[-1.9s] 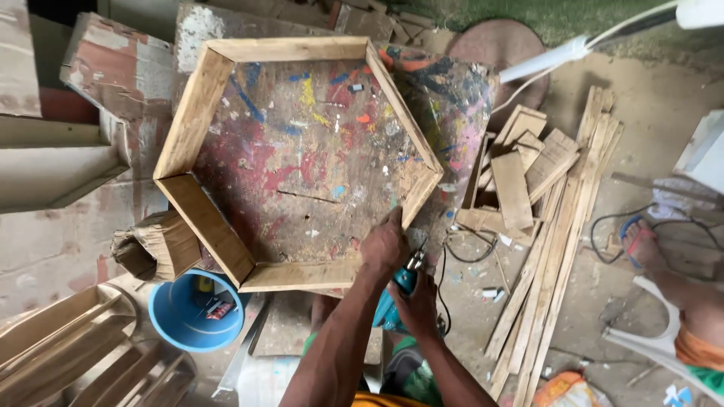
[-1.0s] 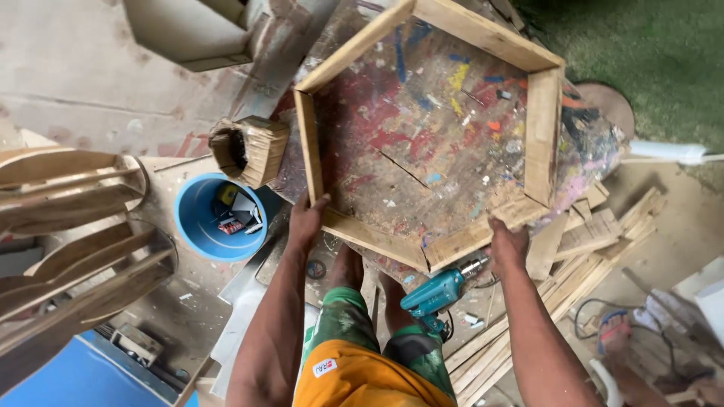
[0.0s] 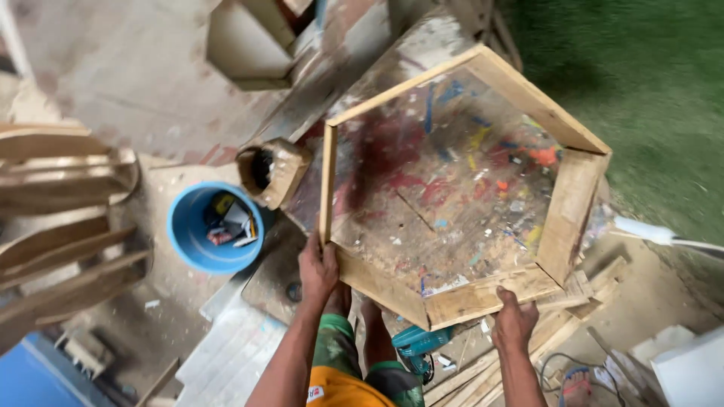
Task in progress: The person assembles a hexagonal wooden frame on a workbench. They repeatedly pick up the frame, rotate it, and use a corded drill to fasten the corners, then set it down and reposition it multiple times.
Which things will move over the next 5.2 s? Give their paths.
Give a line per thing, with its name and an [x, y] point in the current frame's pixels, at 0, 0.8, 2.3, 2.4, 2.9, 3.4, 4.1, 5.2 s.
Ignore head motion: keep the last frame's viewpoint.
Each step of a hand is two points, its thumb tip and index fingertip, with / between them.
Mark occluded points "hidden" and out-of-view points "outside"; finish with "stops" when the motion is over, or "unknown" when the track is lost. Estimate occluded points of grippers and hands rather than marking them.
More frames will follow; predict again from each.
hexagonal wooden frame: [462, 190] [454, 189] [454, 180] [459, 170] [455, 171] [459, 162] [462, 174] [445, 174]
left hand: [327, 241]/[325, 219] [387, 77]/[423, 71] [349, 226]/[337, 198] [346, 224]/[337, 200] [355, 208]/[341, 189] [356, 210]/[338, 187] [367, 208]/[345, 191] [362, 212]/[357, 200]
right hand: [500, 288]/[512, 292] [357, 275]/[339, 265] [485, 279]/[497, 279] [486, 278]/[497, 278] [489, 267]/[499, 269] [491, 269]/[495, 269] [488, 276]/[488, 265] [483, 273]/[481, 268]

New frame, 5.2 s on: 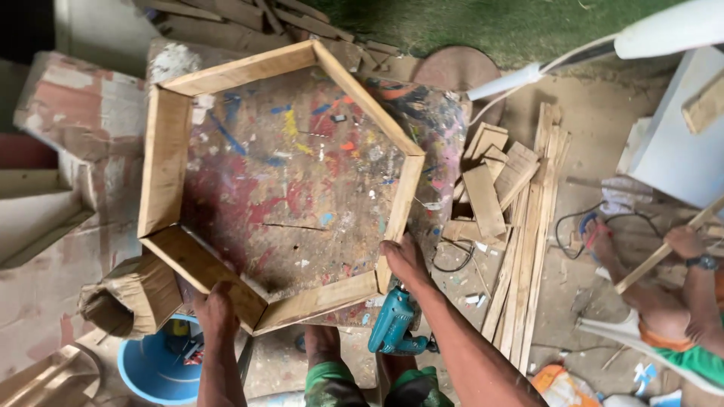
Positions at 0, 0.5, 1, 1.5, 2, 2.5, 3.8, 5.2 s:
hexagonal wooden frame: [281, 187] [262, 172] [285, 172] [289, 161] [284, 155] [280, 159] [275, 158] [277, 165]
left hand: [230, 281]/[222, 271] [228, 292]/[224, 275] [244, 274]/[236, 276] [251, 289]/[250, 281] [256, 282]/[252, 280] [262, 285]/[258, 291] [263, 288]/[262, 291] [254, 286]/[263, 291]
right hand: [383, 245]/[388, 236] [374, 247]/[392, 230] [375, 226]/[385, 223] [381, 234]/[387, 220] [385, 221]/[396, 219] [378, 220]/[386, 222] [377, 107]/[385, 77] [350, 84]/[352, 69]

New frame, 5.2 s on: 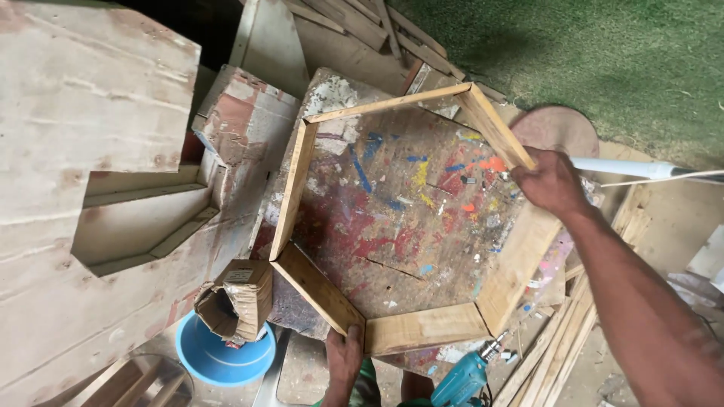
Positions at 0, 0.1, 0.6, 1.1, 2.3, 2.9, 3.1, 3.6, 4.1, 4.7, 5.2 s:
hexagonal wooden frame: [409, 220] [416, 218] [411, 220] [412, 209] [403, 249] [416, 229] [416, 235] [421, 225] [415, 223] [430, 235] [423, 242]
left hand: [354, 326]/[358, 330] [351, 327]/[355, 324] [351, 329]/[351, 320] [356, 322]/[350, 309] [306, 337]/[304, 326] [309, 286]/[300, 266] [309, 286]/[298, 266] [311, 293]/[297, 267] [310, 282]/[300, 275] [312, 307]/[296, 277] [316, 332]/[294, 302]
right hand: [515, 172]/[515, 153] [520, 172]/[521, 148] [522, 168]/[517, 152] [521, 157]/[522, 143] [525, 228]/[528, 219] [518, 253]/[520, 245] [524, 251]/[530, 243] [526, 243]/[536, 230] [514, 250]/[527, 231] [517, 271]/[533, 265] [521, 267]/[531, 264]

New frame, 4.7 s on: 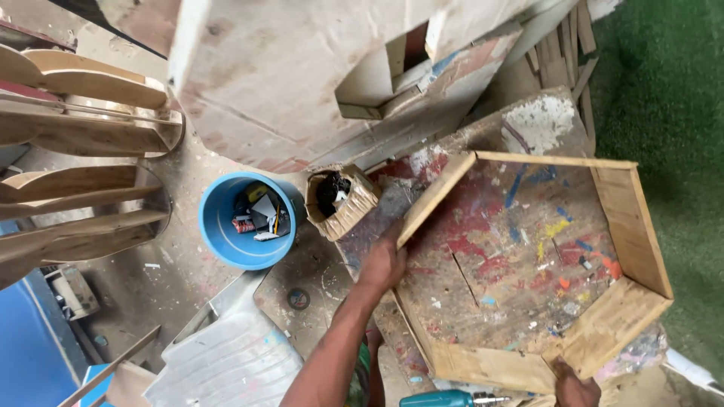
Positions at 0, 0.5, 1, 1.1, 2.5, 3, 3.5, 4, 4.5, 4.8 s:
hexagonal wooden frame: [529, 274] [515, 274] [516, 272] [521, 268] [513, 274] [520, 266] [527, 271] [525, 267] [514, 265] [516, 264]
left hand: [399, 250]/[403, 216] [389, 271]/[389, 234] [393, 259]/[392, 225] [394, 263]/[393, 227] [455, 175]/[484, 157] [491, 153]/[488, 125] [432, 216]/[414, 197] [416, 218]/[419, 186] [415, 217]/[415, 184] [410, 213]/[404, 210]
right hand: [556, 354]/[567, 359] [559, 354]/[564, 357] [563, 353]/[566, 360] [564, 352]/[567, 361] [457, 379]/[456, 382] [474, 364]/[463, 369] [572, 347]/[578, 356] [573, 343]/[575, 343] [575, 343]/[575, 347] [576, 339]/[578, 350]

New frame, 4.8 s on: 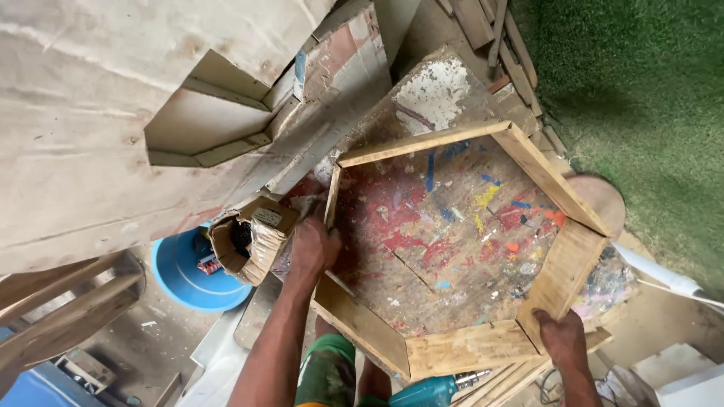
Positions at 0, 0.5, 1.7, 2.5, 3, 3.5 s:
hexagonal wooden frame: [455, 253] [456, 245] [447, 236] [432, 264] [439, 256] [447, 247]
left hand: [332, 236]/[326, 235] [328, 236]/[315, 238] [329, 243]/[317, 223] unknown
right hand: [535, 309]/[542, 316] [535, 311]/[542, 320] [536, 312]/[538, 307] [544, 309]/[554, 300] unknown

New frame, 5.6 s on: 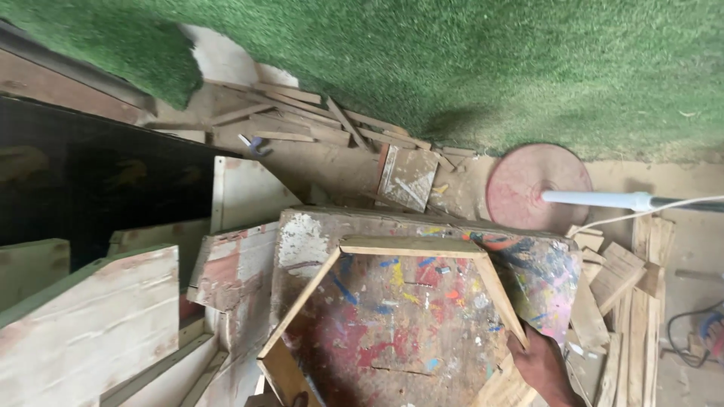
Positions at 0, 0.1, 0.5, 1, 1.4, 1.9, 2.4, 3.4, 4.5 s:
hexagonal wooden frame: [398, 345] [398, 346] [400, 336] [398, 335] [394, 344] [388, 339] [396, 335] [396, 323] [377, 326]
right hand: [512, 336]/[511, 327] [515, 341]/[514, 328] [519, 334]/[520, 319] [530, 360]/[518, 314] [524, 368]/[513, 327] [513, 368]/[521, 358] [525, 337]/[524, 341] [527, 335]/[518, 341] [522, 336]/[517, 336]

